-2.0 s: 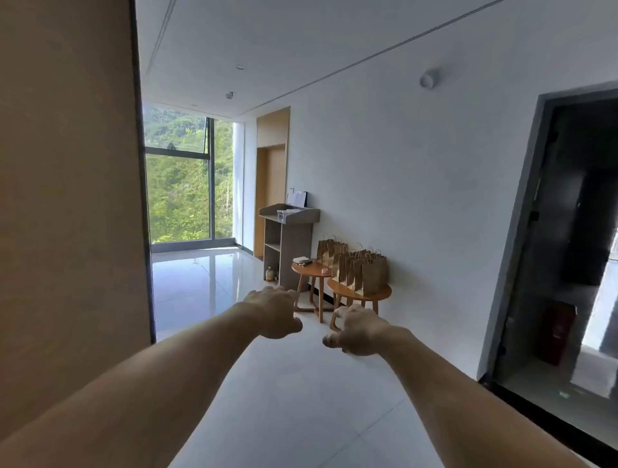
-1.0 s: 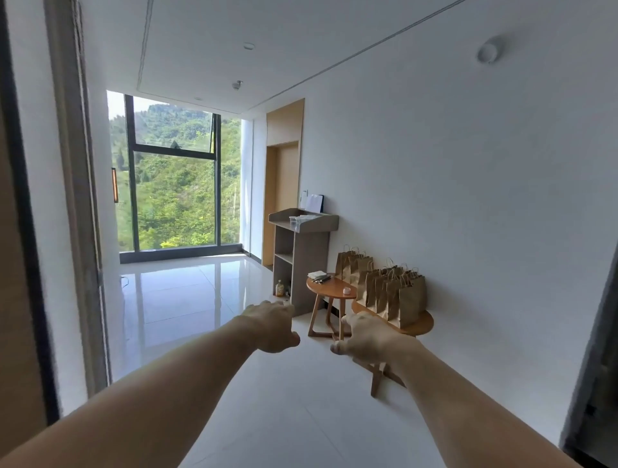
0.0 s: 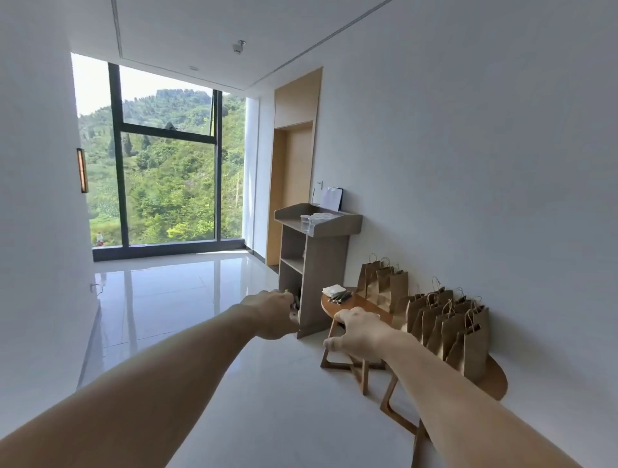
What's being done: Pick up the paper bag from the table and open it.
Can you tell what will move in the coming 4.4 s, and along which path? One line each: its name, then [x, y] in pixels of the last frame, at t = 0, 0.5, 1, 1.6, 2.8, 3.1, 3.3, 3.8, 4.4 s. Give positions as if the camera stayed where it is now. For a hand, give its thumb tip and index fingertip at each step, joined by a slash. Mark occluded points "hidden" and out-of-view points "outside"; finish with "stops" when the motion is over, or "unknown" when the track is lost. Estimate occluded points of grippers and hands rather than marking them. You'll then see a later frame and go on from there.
brown paper bag: [396, 290] [396, 290] [396, 290] [396, 290] [396, 290] [396, 290] [396, 290] [393, 284] [375, 273]
left hand: [296, 319]/[291, 301] [300, 270]/[296, 260] [304, 245]/[301, 240] [311, 232]/[309, 229] [365, 247]/[369, 247] [377, 257]/[381, 257] [382, 262]/[386, 263] [383, 263]/[386, 264] [364, 257]/[365, 260]
right hand: [322, 340]/[336, 315] [316, 277]/[323, 268] [311, 252]/[317, 247] [316, 239]/[322, 236] [369, 250]/[379, 253] [386, 262]/[392, 268] [393, 270]/[393, 272] [398, 274]/[396, 274] [380, 266]/[380, 267]

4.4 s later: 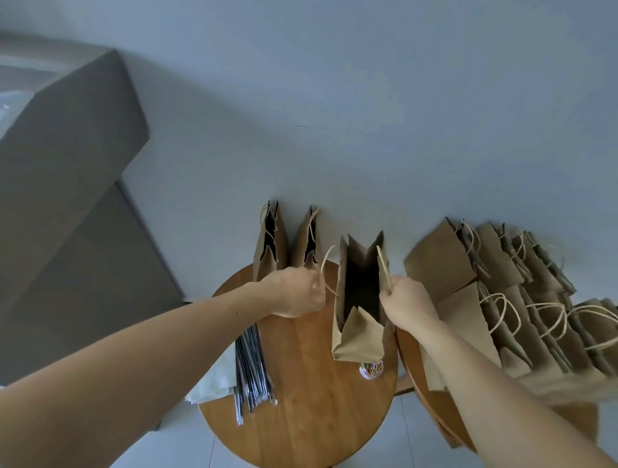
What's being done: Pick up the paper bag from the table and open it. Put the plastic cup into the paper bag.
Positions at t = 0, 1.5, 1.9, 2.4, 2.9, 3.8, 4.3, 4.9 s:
brown paper bag: [360, 304] [345, 354] [343, 360] stops
clear lidded plastic cup: hidden hidden hidden outside outside outside outside [72, 56]
left hand: [323, 296]/[316, 290] [318, 349]/[301, 339] [322, 370]/[304, 331] [256, 279]/[242, 243] outside outside outside outside
right hand: [383, 289]/[383, 292] [359, 354]/[366, 343] [354, 362]/[362, 326] [319, 274]/[308, 247] [107, 197]/[96, 163] outside outside [40, 56]/outside

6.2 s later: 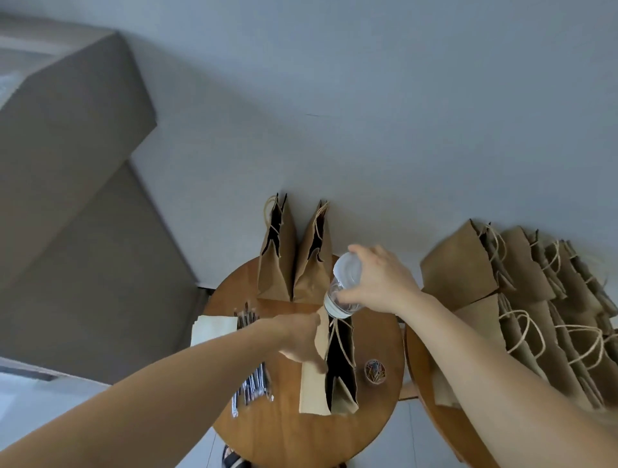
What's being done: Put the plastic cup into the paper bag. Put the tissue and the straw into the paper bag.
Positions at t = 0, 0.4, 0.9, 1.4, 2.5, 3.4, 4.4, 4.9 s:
brown paper bag: [328, 371] [337, 384] [333, 384] [341, 382] [334, 350] [327, 369] [324, 353] [324, 353]
clear lidded plastic cup: [345, 286] [345, 300] [347, 297] [344, 328] hidden [329, 360] stops
left hand: [328, 368]/[317, 322] [340, 358]/[316, 356] [315, 354]/[313, 369] [306, 355]/[309, 366] [288, 361]/[292, 359] [292, 370]/[292, 348] [193, 326]/[197, 326] [207, 318]/[205, 328]
right hand: [338, 296]/[349, 245] [338, 310]/[345, 256] [342, 308]/[351, 256] [355, 352]/[326, 302] [316, 370]/[313, 340] [340, 323]/[347, 324] [226, 347]/[239, 350] [219, 334]/[216, 336]

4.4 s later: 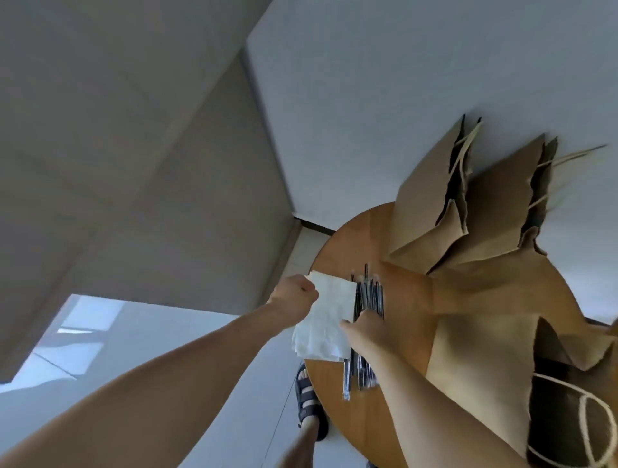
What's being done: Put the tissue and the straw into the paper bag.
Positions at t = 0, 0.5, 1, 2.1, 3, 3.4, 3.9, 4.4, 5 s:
brown paper bag: [517, 386] [517, 386] [517, 386] [517, 386] [517, 386] [511, 428] [533, 427] [527, 406] [535, 412]
white tissue: [325, 315] [340, 307] [332, 309] [462, 239] outside outside [532, 399] [492, 379] [508, 415]
wrapped black straw: hidden hidden [378, 324] [473, 271] outside outside [533, 388] [499, 376] [506, 404]
left hand: [310, 293]/[315, 293] [329, 288]/[324, 297] [330, 298]/[329, 296] [467, 220]/[463, 211] [495, 408]/[483, 365] [511, 411]/[495, 419] [492, 423]/[497, 438] [476, 410]/[472, 423] [490, 415]/[483, 427]
right hand: [342, 319]/[356, 326] [343, 312]/[339, 313] [377, 330]/[380, 331] [471, 263]/[504, 239] outside [611, 310]/[606, 319] [530, 396]/[538, 410] [492, 381]/[493, 385] [495, 379]/[498, 385]

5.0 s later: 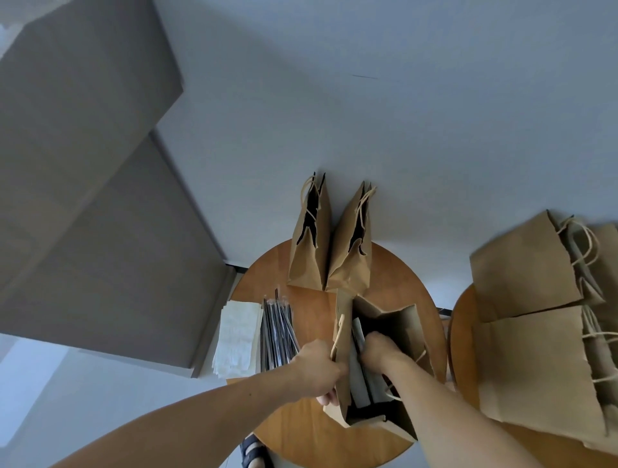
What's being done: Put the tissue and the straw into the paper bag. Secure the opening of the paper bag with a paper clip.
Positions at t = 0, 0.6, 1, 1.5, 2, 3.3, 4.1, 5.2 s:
brown paper bag: [377, 365] [365, 371] [363, 371] [368, 369] [368, 341] [378, 336] [369, 340] [369, 341]
left hand: [337, 367]/[337, 379] [358, 363]/[353, 346] [392, 411]/[383, 380] [375, 339]/[372, 353] [370, 318]/[368, 317] [363, 311]/[357, 320] [370, 316]/[372, 311] [370, 311]/[367, 314]
right hand: [362, 354]/[360, 356] [385, 308]/[388, 299] [400, 347]/[392, 360] [404, 326]/[394, 292] [398, 314]/[400, 312] [414, 377]/[421, 380] [382, 308]/[378, 301] [378, 313]/[379, 310]

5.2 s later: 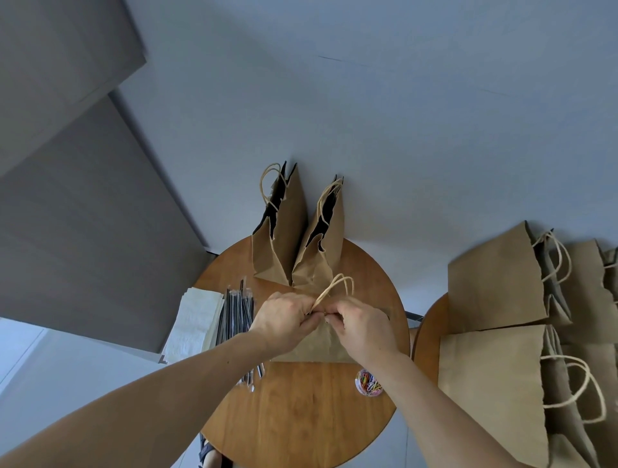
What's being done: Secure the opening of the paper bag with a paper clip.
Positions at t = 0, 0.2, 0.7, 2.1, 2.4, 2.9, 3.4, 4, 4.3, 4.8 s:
brown paper bag: [321, 342] [319, 340] [323, 336] hidden hidden hidden outside outside outside outside
yellow paper clip: [326, 313] [327, 321] [324, 317] hidden hidden hidden outside outside outside outside
left hand: [318, 311]/[316, 313] [317, 316]/[316, 314] [274, 323]/[278, 324] unknown
right hand: [325, 313]/[328, 310] [341, 316]/[341, 312] [372, 325]/[374, 330] unknown

